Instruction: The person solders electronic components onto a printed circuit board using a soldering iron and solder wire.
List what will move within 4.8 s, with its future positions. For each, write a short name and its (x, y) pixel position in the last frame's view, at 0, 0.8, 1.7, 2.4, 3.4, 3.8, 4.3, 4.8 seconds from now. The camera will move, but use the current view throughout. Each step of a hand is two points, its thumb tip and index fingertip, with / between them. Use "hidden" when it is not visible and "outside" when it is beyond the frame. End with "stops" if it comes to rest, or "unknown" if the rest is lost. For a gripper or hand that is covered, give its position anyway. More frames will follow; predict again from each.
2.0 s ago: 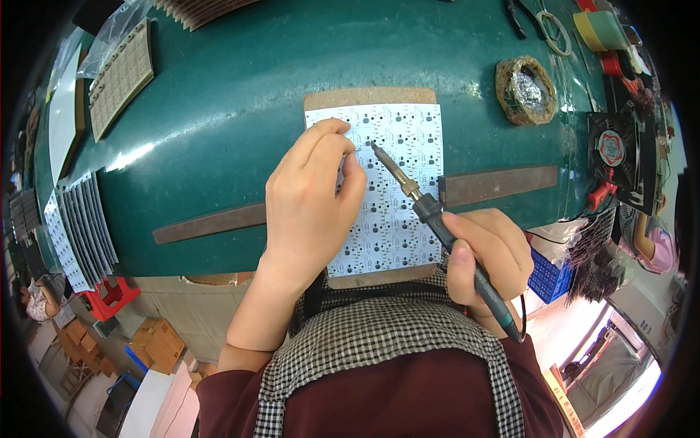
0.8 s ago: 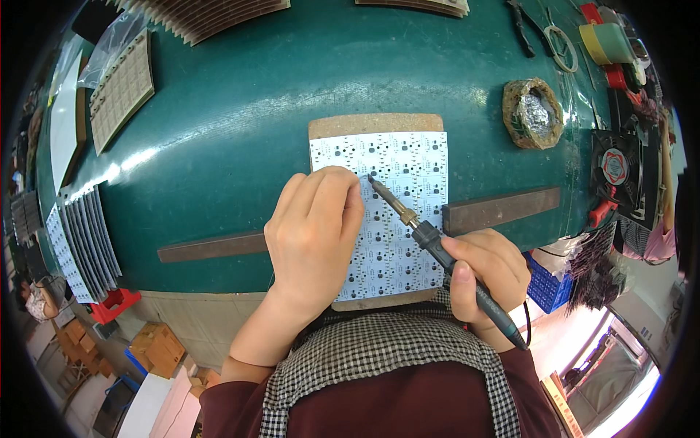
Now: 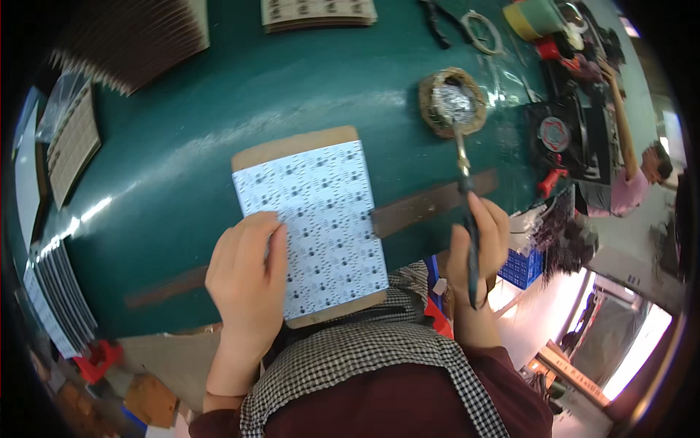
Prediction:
soldering iron with dark handle: (469, 206) (372, 267) (382, 289) (372, 286) (378, 301) (384, 309) (377, 304) (384, 313)
left hand: (274, 230)/(274, 222) (286, 222)/(283, 213) (292, 245)/(288, 239) (289, 242)/(288, 234) (293, 255)/(296, 249) (296, 261)/(294, 256) (296, 273)/(296, 268) (294, 263)/(295, 258)
right hand: (447, 222)/(470, 193) (384, 277)/(379, 260) (396, 297)/(389, 279) (385, 296)/(378, 281) (390, 309)/(384, 296) (397, 316)/(390, 302) (388, 312)/(383, 299) (396, 321)/(392, 307)

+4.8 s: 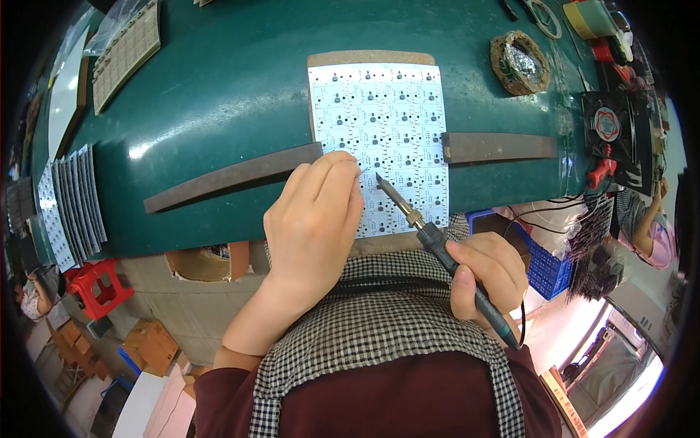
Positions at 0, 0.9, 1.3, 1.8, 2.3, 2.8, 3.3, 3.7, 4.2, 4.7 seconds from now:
soldering iron with dark handle: (442, 250) (435, 239) (514, 204) (524, 202) (438, 258) (435, 253) (438, 260) (438, 260) (447, 271) (444, 275)
left hand: (348, 184)/(351, 175) (351, 182)/(354, 173) (341, 183)/(346, 173) (350, 207)/(348, 199) (351, 202)/(352, 196) (355, 197)/(355, 186) (355, 198)/(355, 192) (355, 200)/(354, 193) (355, 223)/(355, 220) (356, 221)/(354, 214)
right hand: (452, 262)/(452, 242) (446, 253)/(446, 233) (514, 218)/(527, 196) (513, 224)/(530, 196) (446, 273)/(448, 249) (442, 268)/(441, 248) (445, 272)/(446, 254) (445, 276)/(445, 256) (456, 286)/(457, 264) (454, 287)/(453, 269)

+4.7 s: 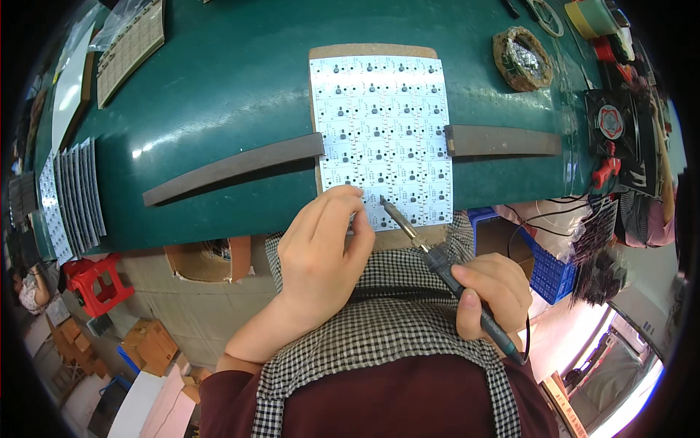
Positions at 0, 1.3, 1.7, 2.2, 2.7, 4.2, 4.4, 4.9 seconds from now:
soldering iron with dark handle: (448, 274) (447, 292) (440, 292) (435, 292) (438, 295) (564, 167) (536, 153) (470, 108)
thin solder wire: hidden hidden hidden hidden hidden hidden (295, 76) (297, 95)
left hand: (357, 218)/(356, 209) (355, 235)/(359, 231) (353, 228)/(358, 223) (360, 230)/(360, 224) (358, 231)/(359, 227) (194, 103)/(192, 99) (304, 68)/(298, 65) (310, 97)/(305, 96)
right hand: (459, 287)/(458, 267) (456, 303)/(455, 286) (451, 300)/(448, 284) (446, 303)/(445, 288) (450, 305)/(447, 290) (530, 169)/(556, 148) (515, 182)/(537, 152) (427, 154)/(449, 97)

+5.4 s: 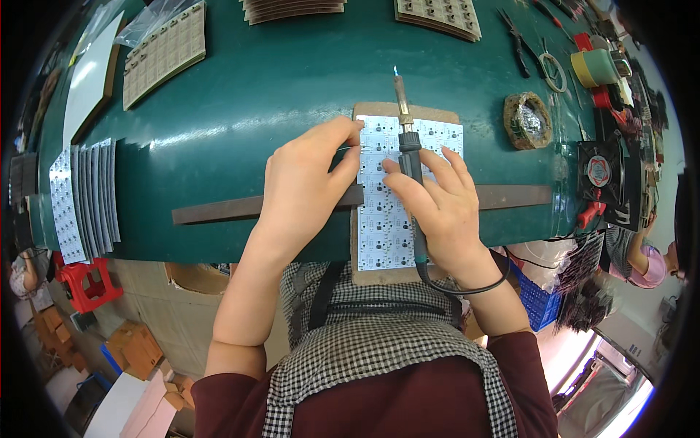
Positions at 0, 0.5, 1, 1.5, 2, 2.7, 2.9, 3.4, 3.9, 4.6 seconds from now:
soldering iron with dark handle: (412, 164) (414, 166) (451, 190) (437, 186) (434, 182) (435, 191) (438, 188) (441, 199) (438, 207) (434, 206)
thin solder wire: (343, 149) (344, 141) (345, 133) (351, 131) (351, 129) (348, 145) (350, 141) (347, 144) (352, 151) (354, 150)
left hand: (352, 151)/(345, 145) (357, 146)/(348, 141) (355, 132)/(349, 135) (355, 133)/(350, 135) (355, 134)/(349, 134) (355, 137)/(354, 129) (356, 143)/(354, 133) (351, 147)/(350, 136) (354, 152)/(353, 139) (354, 150)/(352, 144)
right hand: (404, 197)/(390, 175) (396, 201)/(391, 174) (455, 198)/(458, 168) (445, 187)/(441, 166) (443, 188)/(437, 166) (440, 197)/(438, 174) (443, 194)/(443, 170) (448, 205)/(446, 182) (446, 211)/(445, 187) (441, 211)/(440, 187)

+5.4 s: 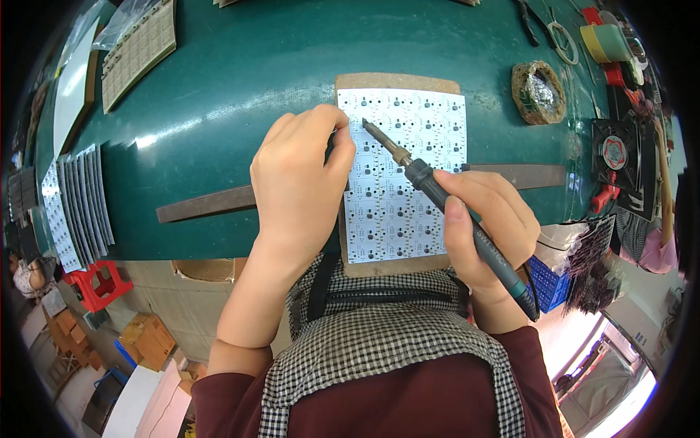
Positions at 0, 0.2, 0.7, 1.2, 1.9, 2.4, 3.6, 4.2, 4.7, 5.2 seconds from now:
soldering iron with dark handle: (436, 194) (430, 193) (429, 191) (433, 201) (448, 216) (449, 224) (428, 218) (428, 218) (447, 230) (540, 211)
thin solder wire: (338, 129) (339, 131) (341, 134) (343, 137) (336, 141) (332, 135) (336, 147) (334, 147) (327, 151) (319, 151)
left hand: (340, 135)/(339, 130) (343, 132)/(338, 130) (346, 130)/(343, 126) (342, 140)/(341, 133) (340, 142)/(341, 132) (339, 136)/(335, 130) (339, 145)/(338, 141) (341, 150)/(344, 138) (334, 155)/(334, 145) (330, 151)/(329, 144)
right hand: (446, 196)/(444, 171) (439, 197)/(436, 173) (435, 198)/(434, 172) (441, 208)/(439, 183) (457, 226)/(457, 197) (457, 232)/(459, 206) (435, 226)/(432, 201) (435, 229)/(433, 201) (455, 241)/(457, 214) (544, 221)/(547, 199)

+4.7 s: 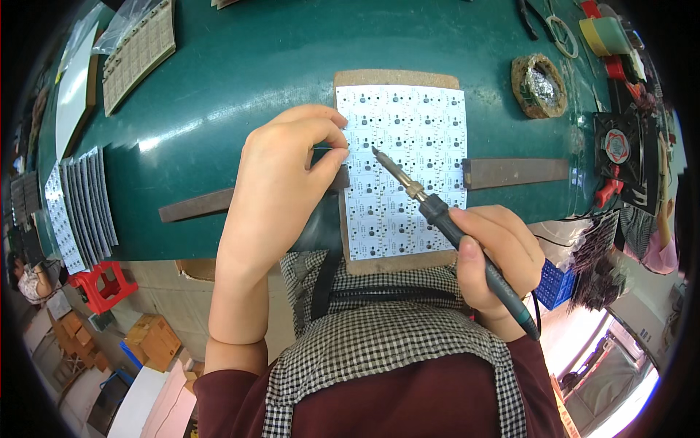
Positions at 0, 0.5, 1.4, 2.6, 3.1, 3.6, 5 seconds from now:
soldering iron with dark handle: (448, 227) (543, 207) (540, 179) (445, 235) (447, 245) (441, 241) (430, 239)
thin solder wire: (327, 149) (319, 149) (317, 156) (327, 149) (325, 157) (331, 169) hidden
left hand: (334, 152)/(334, 143) (331, 148)/(329, 141) (326, 162)/(323, 151) (335, 151)/(335, 141) (337, 162)/(328, 159) (339, 172)/(333, 166) (338, 155)/(327, 157)
right hand: (457, 238)/(458, 210) (548, 218)/(550, 195) (522, 190)/(542, 166) (454, 248)/(454, 223) (456, 255)/(456, 234) (448, 250)/(449, 228) (433, 249)/(431, 226)

